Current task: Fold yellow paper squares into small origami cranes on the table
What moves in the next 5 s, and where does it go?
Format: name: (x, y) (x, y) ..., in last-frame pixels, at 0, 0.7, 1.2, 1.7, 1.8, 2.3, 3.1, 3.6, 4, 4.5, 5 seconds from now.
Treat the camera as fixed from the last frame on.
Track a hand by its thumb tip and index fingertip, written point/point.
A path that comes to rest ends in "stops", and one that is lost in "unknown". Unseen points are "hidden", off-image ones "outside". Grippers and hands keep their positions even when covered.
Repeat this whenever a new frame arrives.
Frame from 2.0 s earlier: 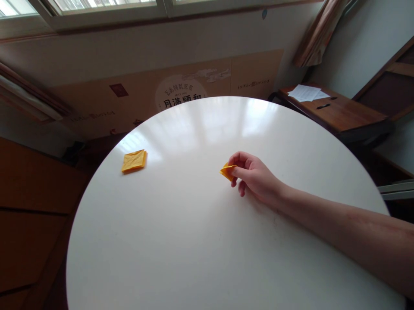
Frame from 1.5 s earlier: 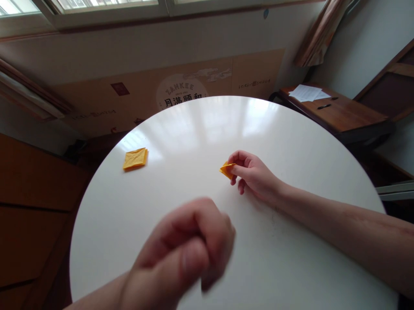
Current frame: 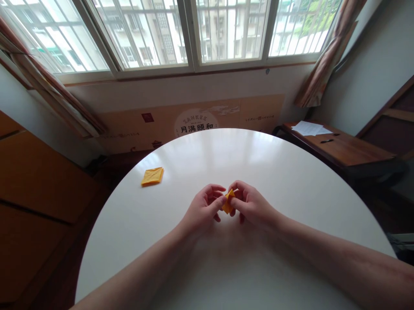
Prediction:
left hand: (229, 196)/(225, 193) (223, 195)/(223, 193) (227, 200)/(228, 195) (221, 196)/(222, 198) (222, 197)/(221, 199) (220, 199)/(223, 193) (219, 197)/(225, 194) (222, 199)/(223, 198) (220, 197)/(222, 193) (216, 188)/(219, 190) (221, 190)/(222, 196)

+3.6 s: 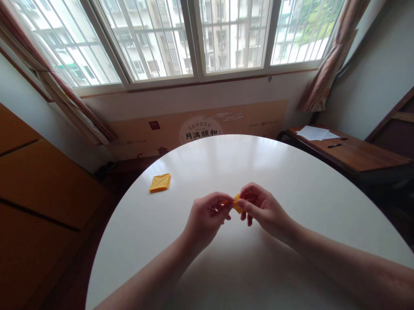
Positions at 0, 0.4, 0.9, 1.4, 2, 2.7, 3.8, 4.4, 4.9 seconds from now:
left hand: (232, 206)/(232, 204) (230, 203)/(232, 199) (226, 194)/(228, 197) (231, 196)/(231, 202) (232, 199)/(230, 199) (224, 193)/(226, 193) (227, 198)/(224, 201) (228, 204)/(230, 212) (221, 200)/(221, 209)
right hand: (236, 203)/(241, 202) (236, 205)/(235, 200) (237, 206)/(238, 200) (237, 205)/(238, 200) (235, 207)/(236, 202) (235, 204)/(236, 200) (238, 206)/(236, 202) (236, 211)/(234, 207) (238, 205)/(234, 188)

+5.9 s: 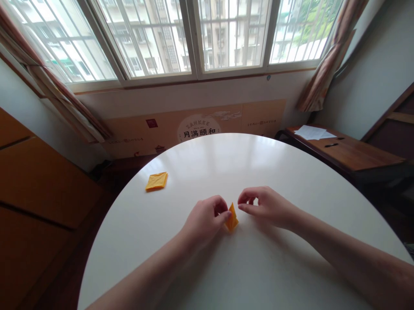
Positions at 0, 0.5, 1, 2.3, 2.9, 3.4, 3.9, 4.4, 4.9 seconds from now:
small folded yellow origami paper: (232, 219) (235, 223) (242, 237) (241, 228) (242, 235) (240, 229) (238, 223) stops
left hand: (229, 214)/(227, 216) (228, 221)/(234, 226) (234, 237)/(243, 244) (231, 253)/(244, 239) (234, 255)/(246, 231) (238, 257)/(243, 228) (237, 257)/(246, 233) (234, 252)/(242, 234) (232, 249)/(244, 235)
right hand: (241, 206)/(239, 209) (241, 218)/(241, 219) (250, 229)/(247, 227) (245, 219)/(241, 221) (240, 215)/(236, 212) (239, 219)/(233, 209) (241, 216)/(234, 212) (244, 218)/(243, 223) (244, 218)/(245, 227)

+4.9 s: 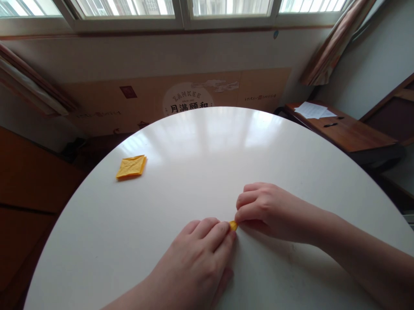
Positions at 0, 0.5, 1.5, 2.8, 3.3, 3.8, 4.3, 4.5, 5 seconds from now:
small folded yellow origami paper: (233, 226) (233, 228) (237, 226) (225, 237) (224, 235) (223, 227) (223, 235) (224, 237) (237, 206)
left hand: (226, 263)/(240, 241) (229, 264)/(244, 241) (228, 271)/(244, 240) (218, 237)/(218, 232) (221, 236)/(225, 228) (230, 232)/(228, 242) (231, 228)/(223, 233) (227, 230)/(221, 236) (217, 221)/(215, 228)
right hand: (242, 219)/(242, 231) (242, 221)/(238, 232) (236, 227)/(220, 196) (233, 235)/(226, 231) (230, 234)/(234, 237) (226, 230)/(224, 221) (218, 235)/(228, 237) (223, 232)/(228, 241) (239, 205)/(241, 209)

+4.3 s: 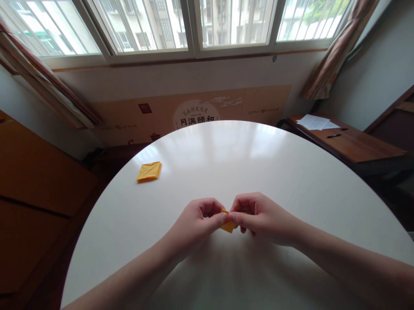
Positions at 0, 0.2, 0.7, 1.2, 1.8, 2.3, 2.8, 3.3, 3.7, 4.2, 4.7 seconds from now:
small folded yellow origami paper: (228, 222) (228, 223) (239, 199) (235, 218) (236, 213) (229, 209) (226, 207) (229, 216) (232, 217) (231, 219) (232, 222)
left hand: (234, 216)/(228, 222) (231, 218)/(226, 224) (223, 211)/(221, 218) (230, 217)/(227, 210) (229, 216)/(228, 218) (224, 205)/(222, 197) (223, 206)/(220, 198) (225, 204)/(224, 202) (231, 213)/(229, 220) (231, 209)/(230, 213) (232, 214)/(230, 216)
right hand: (223, 220)/(232, 225) (228, 219)/(231, 227) (240, 197)/(242, 203) (234, 224)/(224, 206) (235, 216)/(226, 182) (230, 222)/(222, 188) (229, 210)/(226, 194) (231, 210)/(227, 195) (229, 210)/(226, 197) (226, 214)/(227, 220) (227, 215)/(228, 225)

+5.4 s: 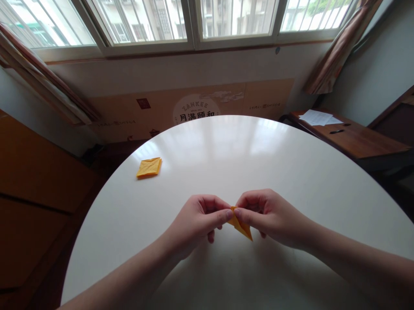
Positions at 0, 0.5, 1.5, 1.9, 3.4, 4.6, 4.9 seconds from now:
small folded yellow origami paper: (239, 223) (240, 224) (239, 225) (240, 230) (232, 208) (246, 252) (247, 248)
left hand: (238, 214)/(234, 218) (239, 213)/(235, 219) (231, 206)/(231, 213) (237, 215)/(236, 220) (237, 210)/(226, 222) (234, 215)/(220, 226) (233, 244)/(216, 250)
right hand: (232, 213)/(235, 225) (233, 216)/(234, 228) (231, 220)/(237, 231) (232, 225)/(241, 234) (234, 197)/(239, 210) (250, 245)/(242, 238) (248, 238)/(244, 231)

